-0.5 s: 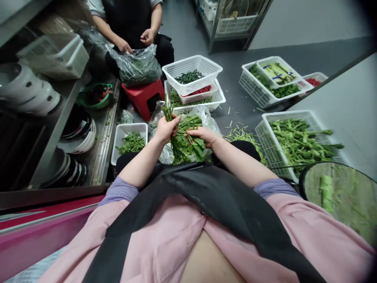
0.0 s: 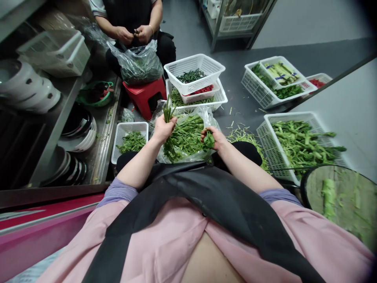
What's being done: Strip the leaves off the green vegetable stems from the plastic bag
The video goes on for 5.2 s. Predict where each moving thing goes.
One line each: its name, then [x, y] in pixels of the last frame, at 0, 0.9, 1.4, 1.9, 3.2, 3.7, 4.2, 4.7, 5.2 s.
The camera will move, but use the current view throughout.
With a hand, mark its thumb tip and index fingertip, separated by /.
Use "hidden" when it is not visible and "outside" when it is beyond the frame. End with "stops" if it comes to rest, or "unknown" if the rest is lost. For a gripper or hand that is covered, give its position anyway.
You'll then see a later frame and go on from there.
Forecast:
bunch of green vegetable stems: [168, 130] [162, 124] [161, 126] [159, 125] [137, 114] [123, 113] [138, 113] [129, 111] [145, 115]
handful of stripped green leaves: [209, 141] [200, 147] [203, 143] [211, 134] [203, 125] [201, 144] [218, 117] [202, 148] [200, 122]
left hand: [180, 117]/[174, 121] [173, 111]/[167, 107] [172, 108]/[167, 111] [171, 103]/[166, 109] [126, 83]/[132, 95] [105, 83]/[110, 93] [126, 86]/[129, 94] [117, 81]/[120, 93] [146, 88]/[144, 100]
right hand: [202, 125]/[204, 130] [186, 139]/[185, 138] [192, 133]/[193, 133] [199, 123]/[200, 122] [198, 130]/[197, 131] [194, 140]/[193, 137] [205, 107]/[205, 103] [192, 144]/[194, 135] [189, 124]/[186, 115]

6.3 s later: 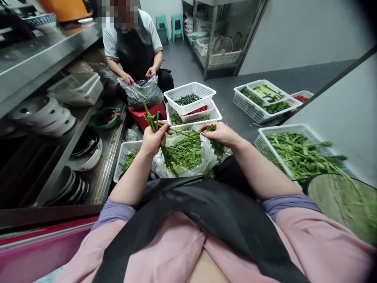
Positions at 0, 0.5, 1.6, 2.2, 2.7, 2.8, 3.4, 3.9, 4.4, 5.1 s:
bunch of green vegetable stems: [161, 140] [155, 142] [167, 148] [171, 150] [171, 146] [175, 145] [189, 156] [175, 153] [166, 145] [169, 147]
handful of stripped green leaves: [216, 143] [190, 148] hidden [198, 159] [197, 160] [195, 158] [190, 132] [122, 162] hidden hidden
left hand: [169, 125]/[167, 127] [166, 129]/[164, 131] [179, 132]/[175, 136] [181, 132]/[178, 136] [182, 138]/[180, 140] [183, 140]/[181, 143] [196, 159]/[196, 150] [181, 155]/[182, 154] [165, 130]/[164, 132] [168, 135]/[168, 139]
right hand: [201, 134]/[200, 132] [182, 146]/[182, 144] unknown

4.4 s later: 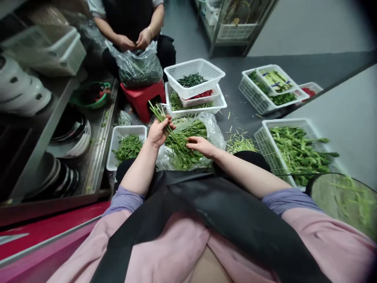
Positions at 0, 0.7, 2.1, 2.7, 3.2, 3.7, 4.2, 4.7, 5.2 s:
bunch of green vegetable stems: [170, 134] [172, 136] [166, 131] [165, 133] [165, 130] [166, 132] [152, 127] [160, 126] [160, 125]
left hand: [171, 116]/[169, 118] [173, 122]/[172, 127] [158, 115]/[157, 121] [152, 112]/[153, 119] [151, 113]/[151, 120] [155, 114]/[155, 122] [131, 111]/[134, 116] [136, 114]/[139, 118] [137, 115]/[140, 118]
right hand: [184, 147]/[184, 144] [183, 141]/[179, 137] [206, 128]/[199, 128] [195, 141]/[193, 138] [194, 133]/[193, 135] [194, 131]/[197, 137] [203, 136]/[202, 139] [183, 138]/[181, 137] [198, 126]/[198, 130]

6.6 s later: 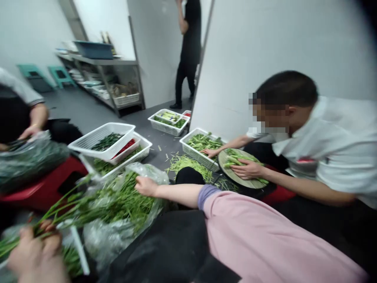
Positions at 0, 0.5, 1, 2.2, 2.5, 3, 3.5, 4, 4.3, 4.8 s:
bunch of green vegetable stems: hidden [59, 228] [72, 219] [60, 222] [60, 220] [80, 212] [84, 203] [78, 206] [83, 204] [65, 205]
right hand: [137, 184]/[138, 185] [153, 199]/[153, 197] [115, 208]/[110, 212] [132, 200]/[130, 202] [121, 207]/[124, 205] [116, 190]/[118, 191] [119, 182]/[120, 184] [107, 225]/[108, 219] [108, 222]/[114, 219] [140, 198]/[136, 199]

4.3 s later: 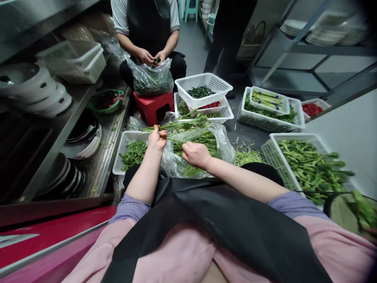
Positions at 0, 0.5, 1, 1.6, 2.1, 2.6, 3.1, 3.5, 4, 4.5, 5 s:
bunch of green vegetable stems: [172, 126] [163, 119] [165, 120] [166, 121] [167, 122] [170, 124] [168, 126] [160, 123] [166, 124] [163, 127] [162, 127]
left hand: [153, 123]/[156, 126] [144, 122]/[146, 125] [146, 122]/[148, 125] [146, 122]/[148, 125] [145, 120]/[147, 124] [148, 121]/[151, 123] [142, 118]/[148, 121] [136, 118]/[141, 120] stops
right hand: [182, 150]/[184, 151] [203, 151]/[198, 150] [200, 142]/[192, 138] [193, 149]/[191, 150] [196, 132]/[195, 125] [201, 125]/[198, 122] [213, 127]/[212, 127] [200, 160]/[190, 149] [199, 131]/[201, 134] [211, 135]/[205, 130] [203, 132]/[203, 126]

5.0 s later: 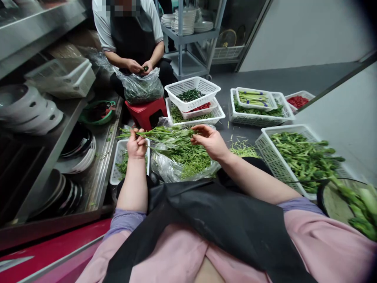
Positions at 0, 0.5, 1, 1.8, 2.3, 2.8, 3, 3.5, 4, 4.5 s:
bunch of green vegetable stems: [154, 134] [147, 133] [155, 132] [154, 130] [165, 131] [167, 130] [165, 130] [170, 134] [171, 141] [168, 141]
left hand: [131, 129]/[136, 131] [128, 130]/[133, 132] [133, 131]/[138, 132] [133, 131]/[136, 134] [146, 127]/[149, 132] [148, 125]/[152, 131] [143, 128]/[147, 131] [151, 126]/[156, 132] [158, 126]/[161, 132] [161, 130]/[160, 136]
right hand: [192, 137]/[192, 131] [200, 151]/[200, 150] [190, 142]/[189, 137] [195, 159]/[192, 156] [186, 151]/[182, 151] [191, 155]/[192, 161] [195, 152]/[198, 159] [179, 153]/[177, 154] [186, 151]/[188, 156] [192, 149]/[195, 148]

